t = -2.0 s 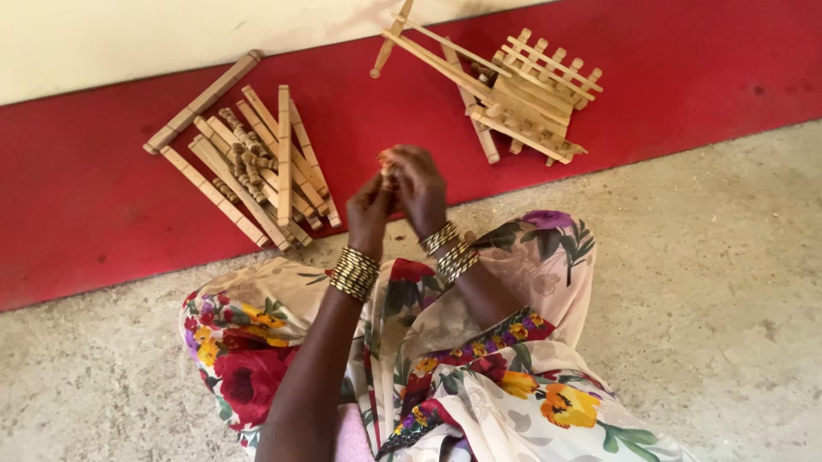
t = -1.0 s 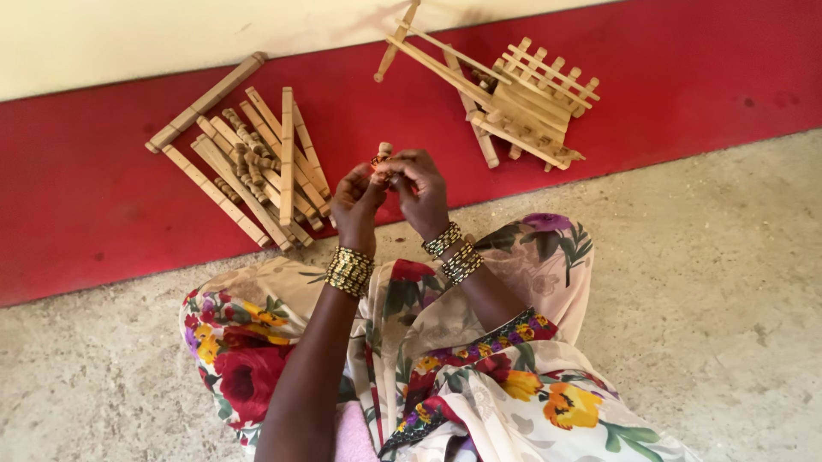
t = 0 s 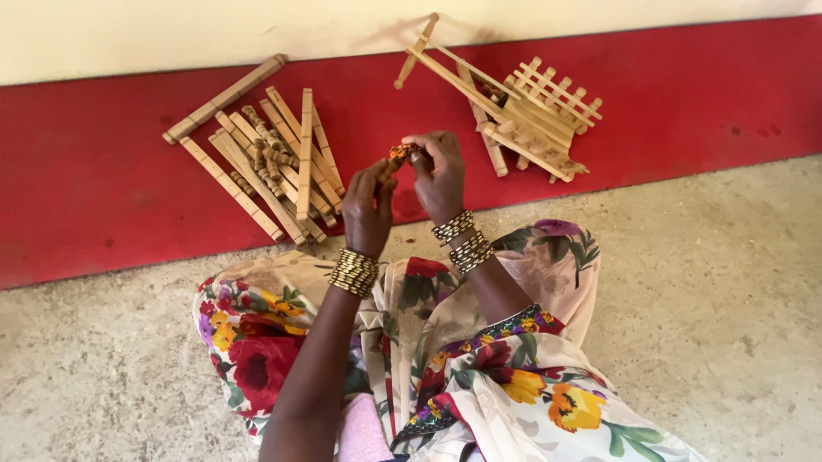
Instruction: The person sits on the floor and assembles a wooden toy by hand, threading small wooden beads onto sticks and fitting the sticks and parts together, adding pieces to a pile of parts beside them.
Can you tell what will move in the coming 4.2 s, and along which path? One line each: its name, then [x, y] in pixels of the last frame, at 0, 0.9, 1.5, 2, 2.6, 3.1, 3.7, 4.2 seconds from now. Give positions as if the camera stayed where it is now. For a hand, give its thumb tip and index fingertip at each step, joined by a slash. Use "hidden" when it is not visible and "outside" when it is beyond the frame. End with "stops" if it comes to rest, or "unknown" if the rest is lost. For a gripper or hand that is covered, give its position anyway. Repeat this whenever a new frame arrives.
small turned wooden spindle: [389, 168] [384, 170] [383, 176] [386, 185] [389, 179] [385, 182] [387, 184] [402, 186]
orange and black patterned rag: [402, 153] [408, 175] [381, 181] [388, 168] [395, 164] [391, 174] [397, 186] [410, 173]
left hand: [387, 172]/[385, 160] [387, 176]/[381, 152] [362, 171]/[392, 199] [366, 168]/[390, 199] [377, 171]/[394, 190] [367, 169]/[392, 173] [371, 179]/[387, 186] [394, 192]/[407, 204]
right hand: [417, 151]/[408, 139] [411, 167]/[404, 160] [392, 174]/[389, 161] [396, 173]/[395, 166] [408, 163]/[397, 152] [392, 178]/[382, 164] [409, 171]/[402, 162] [419, 155]/[408, 155]

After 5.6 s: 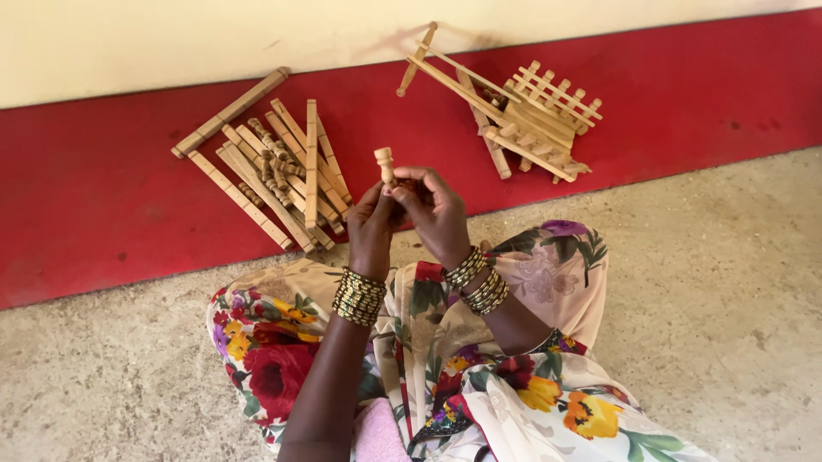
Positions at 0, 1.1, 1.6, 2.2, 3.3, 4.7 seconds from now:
small turned wooden spindle: [387, 175] [382, 175] [388, 183] [387, 187] [382, 179] [381, 190]
orange and black patterned rag: [405, 193] [394, 182] [398, 174] [399, 174] [399, 191] [376, 177]
left hand: [387, 192]/[400, 182] [375, 193]/[379, 186] [384, 193]/[380, 183] [383, 194]/[381, 188] [384, 184]/[385, 175] [357, 179]/[387, 195]
right hand: [401, 190]/[400, 172] [397, 176]/[393, 174] [399, 177]/[397, 169] [400, 174]/[397, 165] [399, 183]/[393, 174] [384, 173]/[379, 170]

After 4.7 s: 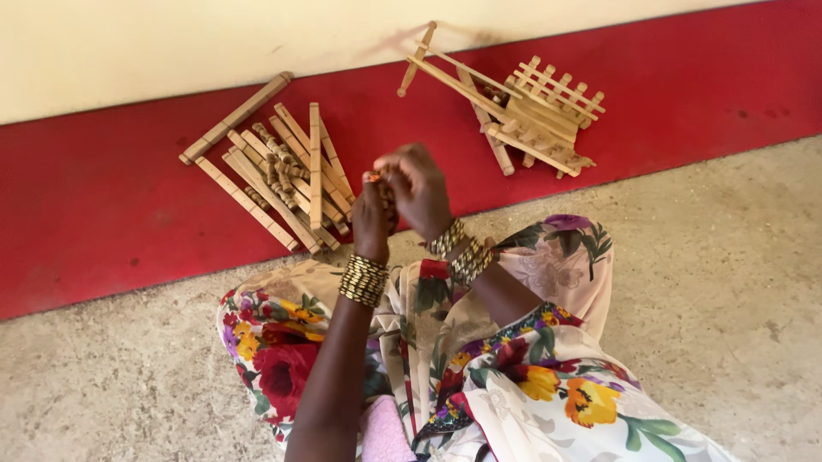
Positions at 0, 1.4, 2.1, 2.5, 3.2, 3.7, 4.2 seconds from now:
orange and black patterned rag: [379, 177] [383, 193] [384, 194] [387, 192] [399, 168] [391, 183] [390, 195]
left hand: [361, 180]/[391, 195] [370, 182]/[395, 184] [357, 183]/[385, 194] [363, 187]/[391, 204] [365, 190]/[391, 209] [360, 188]/[390, 206] [378, 189]/[391, 189]
right hand: [386, 172]/[382, 170] [395, 176]/[388, 171] [381, 192]/[375, 177] [387, 186]/[379, 172] [398, 180]/[393, 160] stops

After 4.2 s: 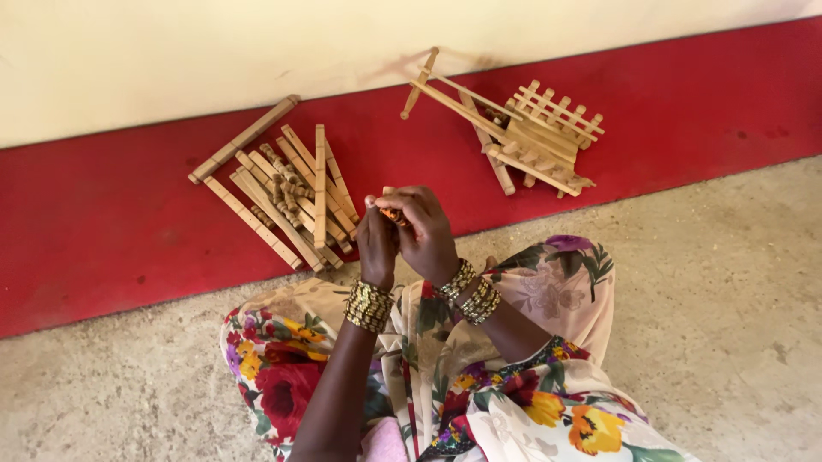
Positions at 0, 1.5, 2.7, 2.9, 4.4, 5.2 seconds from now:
orange and black patterned rag: [393, 216] [396, 193] [409, 195] [390, 212] [410, 184] [387, 216]
right hand: [396, 204]/[383, 191] [392, 195]/[390, 184] [392, 196]/[393, 185] [377, 205]/[375, 192] [398, 187]/[398, 171] [386, 206]/[380, 195]

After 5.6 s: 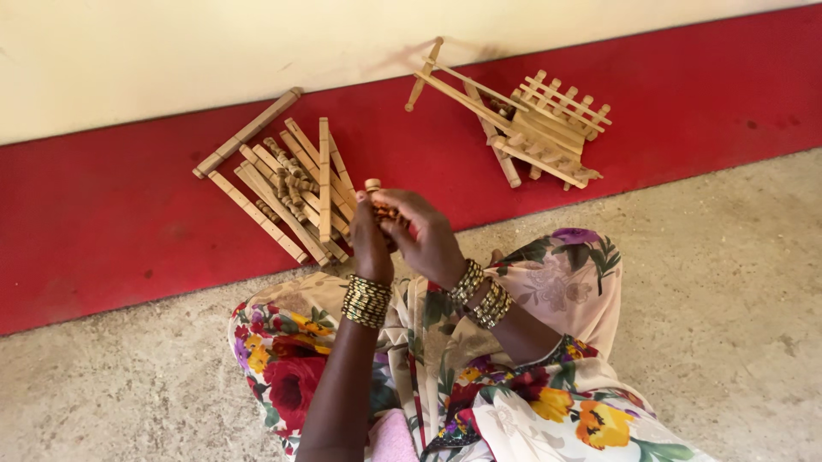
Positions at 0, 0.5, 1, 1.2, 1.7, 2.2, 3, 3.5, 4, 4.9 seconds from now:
small turned wooden spindle: [374, 196] [378, 198] [373, 194] [381, 200] [389, 182] [383, 216] [350, 217] [386, 223] [377, 228] [411, 191]
orange and black patterned rag: [387, 213] [387, 206] [381, 208] [385, 188] [407, 181] [405, 216] hidden hidden hidden [420, 167]
left hand: [355, 199]/[386, 210] [358, 212]/[375, 203] [372, 203]/[381, 197] [367, 200]/[388, 206] [388, 193]/[384, 185] [386, 213]/[381, 203] [349, 205]/[347, 200] [392, 217]/[394, 213] [385, 220]/[387, 219] [407, 194]/[418, 189]
right hand: [383, 220]/[376, 199] [386, 206]/[382, 196] [387, 197]/[374, 187] [381, 192]/[376, 183] [391, 181]/[387, 161] [392, 204]/[387, 202] [396, 250]/[411, 242] [390, 287]/[403, 272] [407, 288]/[409, 280] [406, 166]/[399, 151]

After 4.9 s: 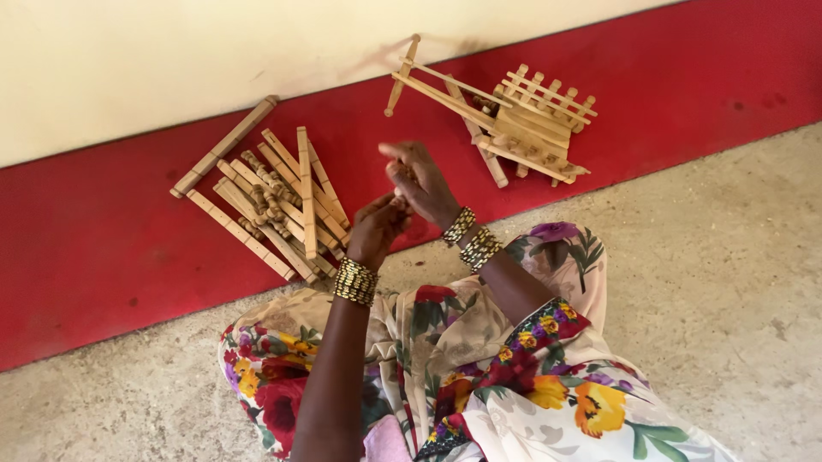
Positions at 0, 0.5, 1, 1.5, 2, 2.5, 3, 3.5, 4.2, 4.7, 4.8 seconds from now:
small turned wooden spindle: [397, 196] [364, 172] [357, 148] [370, 154] [367, 159] [364, 176] [374, 188] [367, 166] [360, 174] [366, 168] [374, 169]
orange and black patterned rag: [403, 173] [377, 175] [385, 154] [384, 154] [370, 164] [380, 172] [390, 180] [390, 174] [369, 182] [372, 159] [379, 158]
left hand: [393, 199]/[404, 193] [370, 190]/[377, 177] [358, 166]/[366, 149] [369, 173]/[378, 159] [369, 179]/[373, 173] [368, 177]/[366, 169] [366, 194]/[373, 176] [372, 177]/[381, 158] [340, 176]/[371, 187] [364, 170]/[374, 175] [374, 175]/[373, 186]
right hand: [389, 174]/[381, 157] [389, 182]/[369, 166] [402, 159]/[384, 132] [386, 152]/[375, 150] [372, 159]/[360, 153] [384, 177]/[361, 161] [386, 203]/[379, 190] [387, 171]/[381, 170] [362, 166]/[360, 160] [379, 150]/[373, 141] [378, 153]/[370, 151]

